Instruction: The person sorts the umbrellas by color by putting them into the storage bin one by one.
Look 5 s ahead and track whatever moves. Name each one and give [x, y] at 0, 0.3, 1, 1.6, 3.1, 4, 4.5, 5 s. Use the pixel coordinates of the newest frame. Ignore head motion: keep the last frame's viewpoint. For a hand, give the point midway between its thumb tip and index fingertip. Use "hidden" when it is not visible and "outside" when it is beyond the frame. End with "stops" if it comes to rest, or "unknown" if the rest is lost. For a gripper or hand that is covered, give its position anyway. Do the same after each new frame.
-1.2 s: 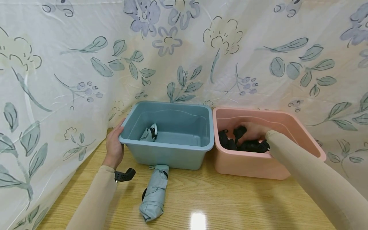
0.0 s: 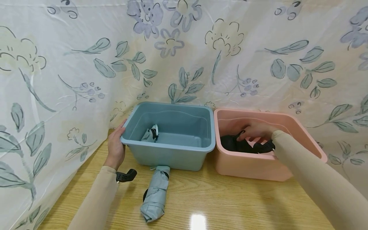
right hand: [239, 137] [241, 130] [244, 132] [231, 160] [162, 179] [151, 184] [148, 189] [148, 195]

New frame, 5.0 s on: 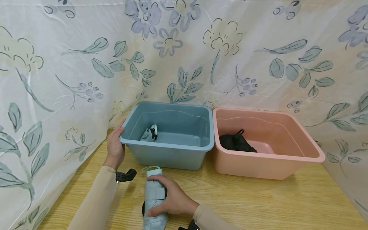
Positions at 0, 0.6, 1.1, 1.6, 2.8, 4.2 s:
light blue folded umbrella: [155, 201] [163, 191] [165, 158] [164, 120] [160, 130] [159, 134]
right hand: [147, 194] [154, 184] [158, 148] [157, 108] [155, 122] [155, 124]

